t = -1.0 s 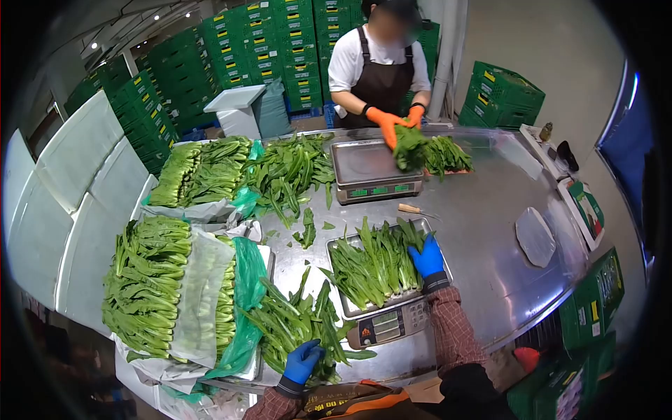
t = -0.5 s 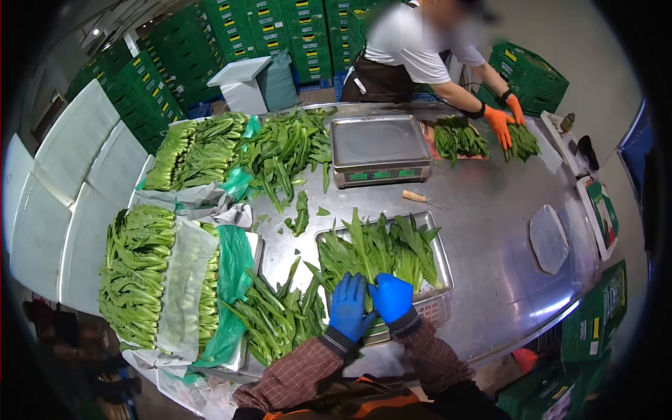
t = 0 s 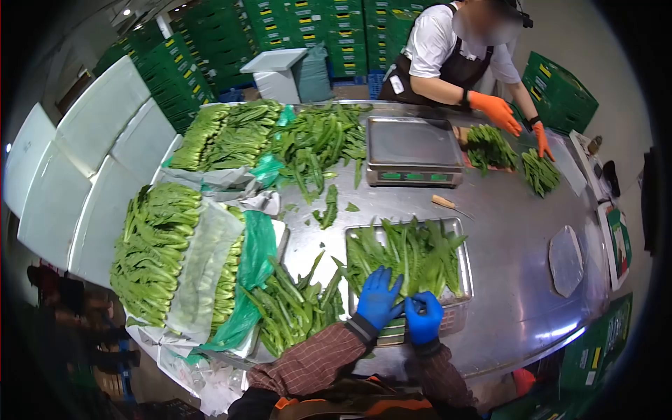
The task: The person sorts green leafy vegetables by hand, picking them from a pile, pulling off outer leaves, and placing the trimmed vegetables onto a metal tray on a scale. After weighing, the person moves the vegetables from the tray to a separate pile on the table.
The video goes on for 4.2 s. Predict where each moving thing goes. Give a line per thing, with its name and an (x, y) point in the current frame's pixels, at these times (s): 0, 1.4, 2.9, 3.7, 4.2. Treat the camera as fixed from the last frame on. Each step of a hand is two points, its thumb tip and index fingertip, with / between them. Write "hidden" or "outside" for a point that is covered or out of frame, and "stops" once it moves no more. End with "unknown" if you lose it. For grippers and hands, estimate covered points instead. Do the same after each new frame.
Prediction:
leafy green lettuce head: hidden hidden (187, 292) (217, 320) (217, 315)
left hand: (403, 303)/(400, 275) (207, 324)/(205, 315) (196, 321)/(207, 301) (229, 346)/(236, 323) (222, 335)/(235, 315)
right hand: (410, 300)/(414, 301) (195, 210)/(186, 184) (209, 336)/(203, 316) (250, 361)/(250, 355) (261, 366)/(268, 366)

